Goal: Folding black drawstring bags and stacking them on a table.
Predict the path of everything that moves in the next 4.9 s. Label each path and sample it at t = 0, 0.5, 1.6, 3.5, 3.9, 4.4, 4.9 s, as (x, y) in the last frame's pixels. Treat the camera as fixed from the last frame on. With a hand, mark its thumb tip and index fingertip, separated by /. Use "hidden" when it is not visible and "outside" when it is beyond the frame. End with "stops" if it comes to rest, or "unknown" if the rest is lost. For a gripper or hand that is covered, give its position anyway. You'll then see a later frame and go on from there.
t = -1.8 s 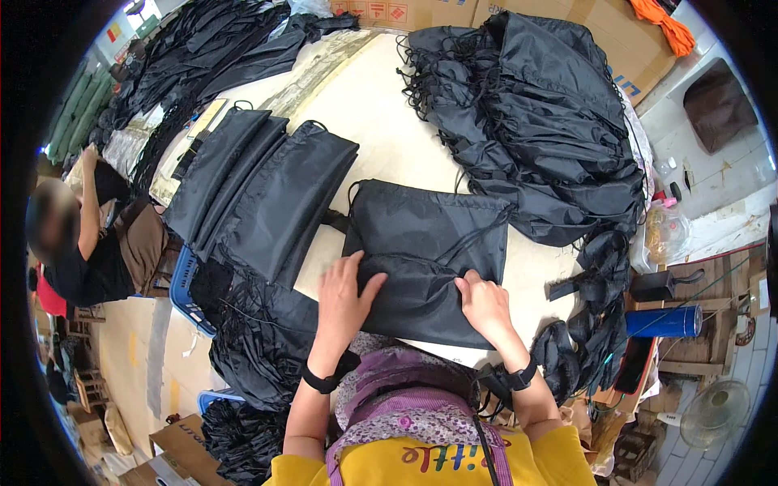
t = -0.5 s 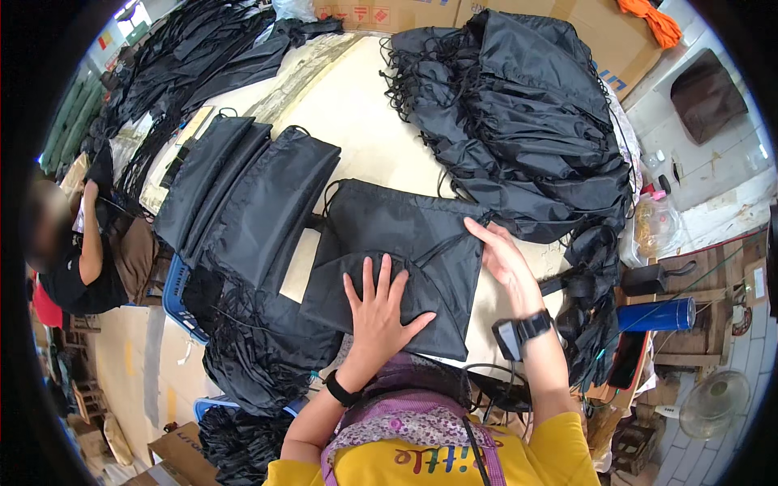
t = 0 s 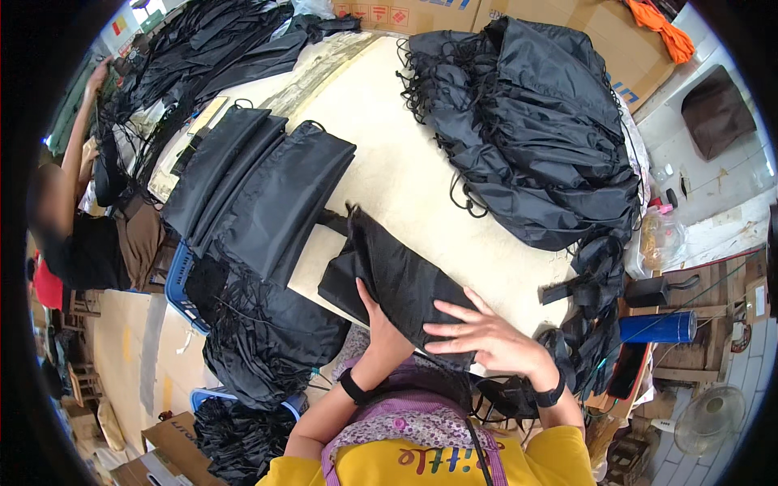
black drawstring bag: (399, 292) (415, 301) (412, 294) (282, 191) stops
black drawstring bag: (550, 61) (550, 61) (550, 61) (550, 61) (556, 56) (605, 33) (466, 186)
left hand: (434, 319)/(426, 281) (320, 234)/(357, 251) (417, 296)/(403, 242) (309, 221)/(292, 185) (285, 250)/(267, 208) (441, 202)/(365, 115) (374, 238)/(374, 234)
right hand: (478, 351)/(430, 348) (482, 358)/(441, 360) (483, 355)/(453, 348) (546, 118)/(563, 93) (599, 81)/(594, 71) unknown

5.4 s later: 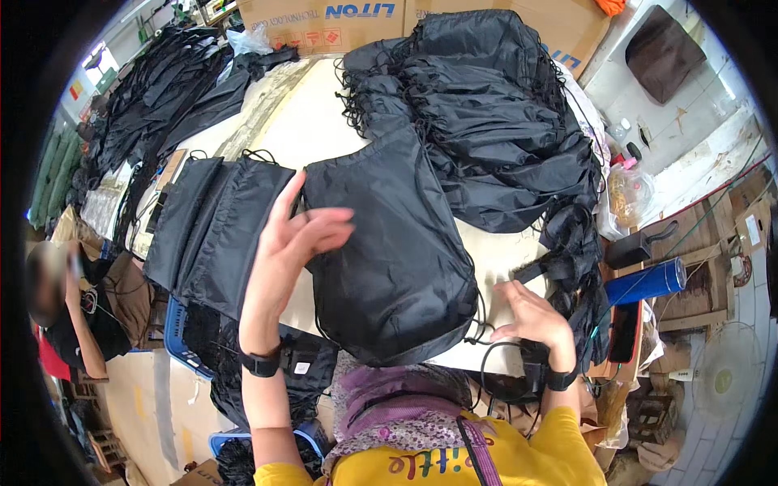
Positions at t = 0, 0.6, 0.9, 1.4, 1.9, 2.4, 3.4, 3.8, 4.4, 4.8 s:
black drawstring bag: (387, 249) (385, 244) (388, 246) (403, 255) (408, 258) (405, 266) (382, 271) (377, 268) (368, 299) (369, 296)
left hand: (333, 222)/(315, 177) (312, 329)/(318, 276) (318, 326)/(344, 301) (354, 317)/(335, 284) (361, 323)/(353, 308) (348, 306)/(340, 307) (405, 309)/(380, 281) (407, 313)/(379, 278) (392, 323)/(386, 298) (396, 342)/(392, 320)
right hand: (493, 340)/(497, 288) (465, 304)/(443, 278) (487, 320)/(460, 314) (464, 319)/(471, 271) (497, 276)/(503, 275) (459, 296)/(461, 284) (451, 244)/(469, 234) (448, 232)/(451, 221) (448, 350)/(435, 349) (448, 352)/(429, 355)

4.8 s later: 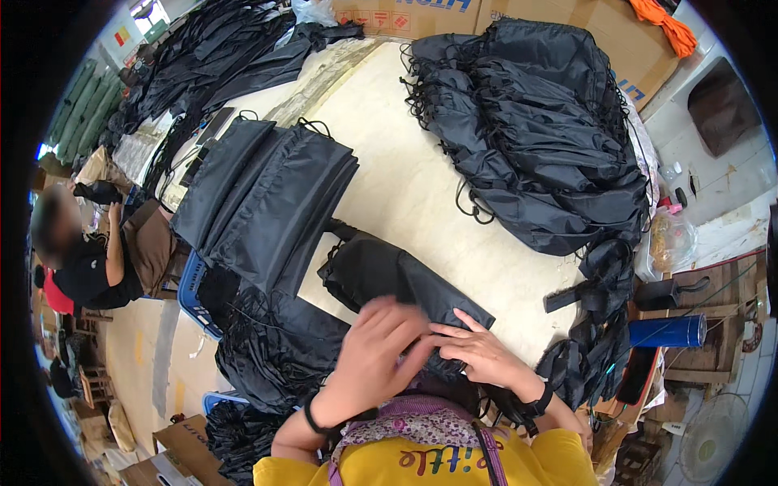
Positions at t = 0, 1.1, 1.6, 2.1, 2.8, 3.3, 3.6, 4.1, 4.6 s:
black drawstring bag: (404, 292) (295, 188) (296, 189) (294, 198) stops
black drawstring bag: hidden (550, 46) (550, 46) (550, 54) (497, 195) (446, 262) (447, 282) (446, 278) (441, 260)
left hand: (430, 347)/(429, 325) (236, 279)/(221, 228) (289, 210)/(290, 187) (295, 211)/(288, 188) (358, 279)/(381, 255) (422, 304)/(399, 257) (412, 292)/(414, 270) (388, 323)/(425, 298) (368, 298)/(356, 295)
right hand: (469, 362)/(452, 361) (314, 184)/(308, 173) (337, 171)/(343, 154) (553, 93)/(558, 93) (490, 345)/(491, 348) (462, 326)/(470, 292) (514, 335)/(486, 320) (496, 370)/(480, 354) (490, 314)/(504, 298)

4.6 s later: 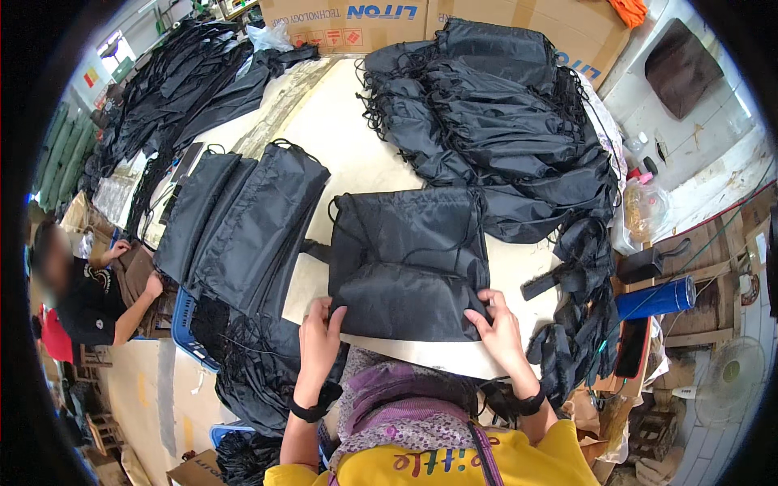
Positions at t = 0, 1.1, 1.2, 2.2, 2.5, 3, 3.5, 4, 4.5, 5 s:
black drawstring bag: (407, 265) (392, 276) (391, 276) (389, 311) (381, 310) (380, 319) (234, 215) (260, 219) stops
left hand: (346, 313)/(334, 311) (422, 321)/(400, 279) (423, 320)/(400, 278) (361, 358)/(363, 347) (403, 320)/(384, 281) (389, 324)/(369, 281) (187, 242)/(191, 210) (260, 227)/(258, 202) (276, 249)/(258, 200) (273, 253)/(260, 211)
right hand: (469, 311)/(480, 293) (478, 243)/(492, 238) (477, 237)/(488, 234) (465, 359)/(449, 362) (461, 364)/(441, 364) (395, 300)/(383, 286) (274, 198)/(277, 184) (312, 188)/(332, 188) (294, 182)/(300, 182) (282, 203)/(281, 213)

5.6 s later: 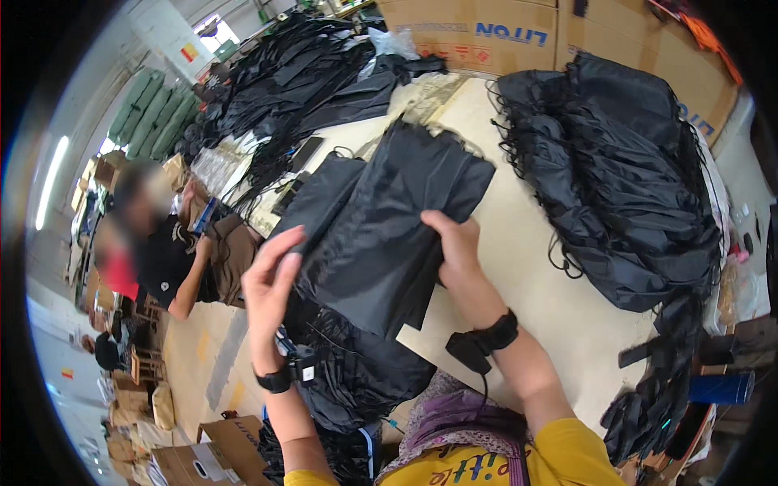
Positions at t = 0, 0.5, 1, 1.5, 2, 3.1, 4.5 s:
stack of folded black bags: (383, 225) (330, 217) (334, 223) (334, 226) (341, 221) (497, 323) (493, 330)
black fabric strip: (443, 279) (443, 279) (443, 279) (407, 273) (405, 282) hidden (573, 342)
left hand: (294, 259)/(296, 237) (248, 198)/(244, 181) (330, 223)/(323, 195) (333, 220)/(324, 193) (350, 222)/(342, 192) (438, 329)/(437, 324) (485, 335)/(491, 313)
right hand: (419, 212)/(423, 201) (326, 200)/(345, 193) (348, 229)/(367, 223) (368, 228)/(369, 240) (356, 223)/(380, 224) (526, 305)/(522, 295) (516, 312)/(512, 303)

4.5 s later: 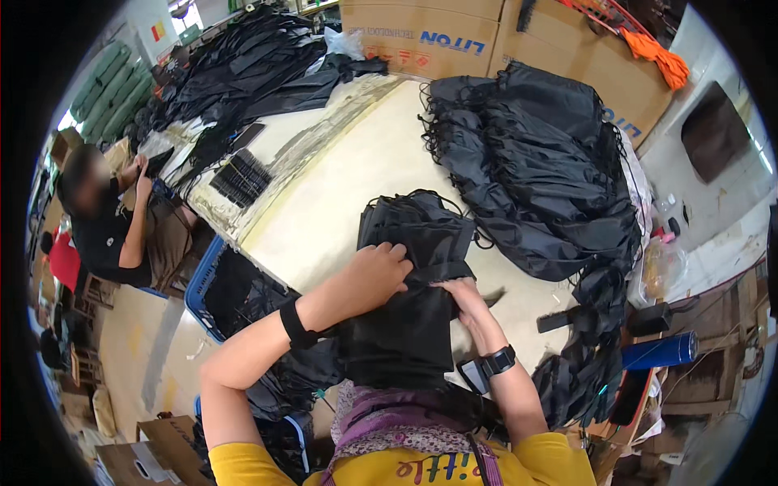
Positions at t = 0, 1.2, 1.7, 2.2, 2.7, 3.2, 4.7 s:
black fabric strip: (486, 300) (470, 286) (449, 270) (436, 295) (441, 304) (438, 305) (449, 313)
left hand: (400, 295)/(406, 274) (440, 288)/(441, 292) (443, 279)/(431, 297) (431, 298)/(440, 294) (411, 293)/(445, 288) (412, 295)/(444, 289) (404, 301)/(437, 291)
right hand: (431, 281)/(428, 274) (471, 296)/(471, 309) (450, 268)/(458, 265) (450, 295)/(442, 276) (442, 292)/(433, 284) (437, 301)/(431, 285) (451, 308)/(446, 290)

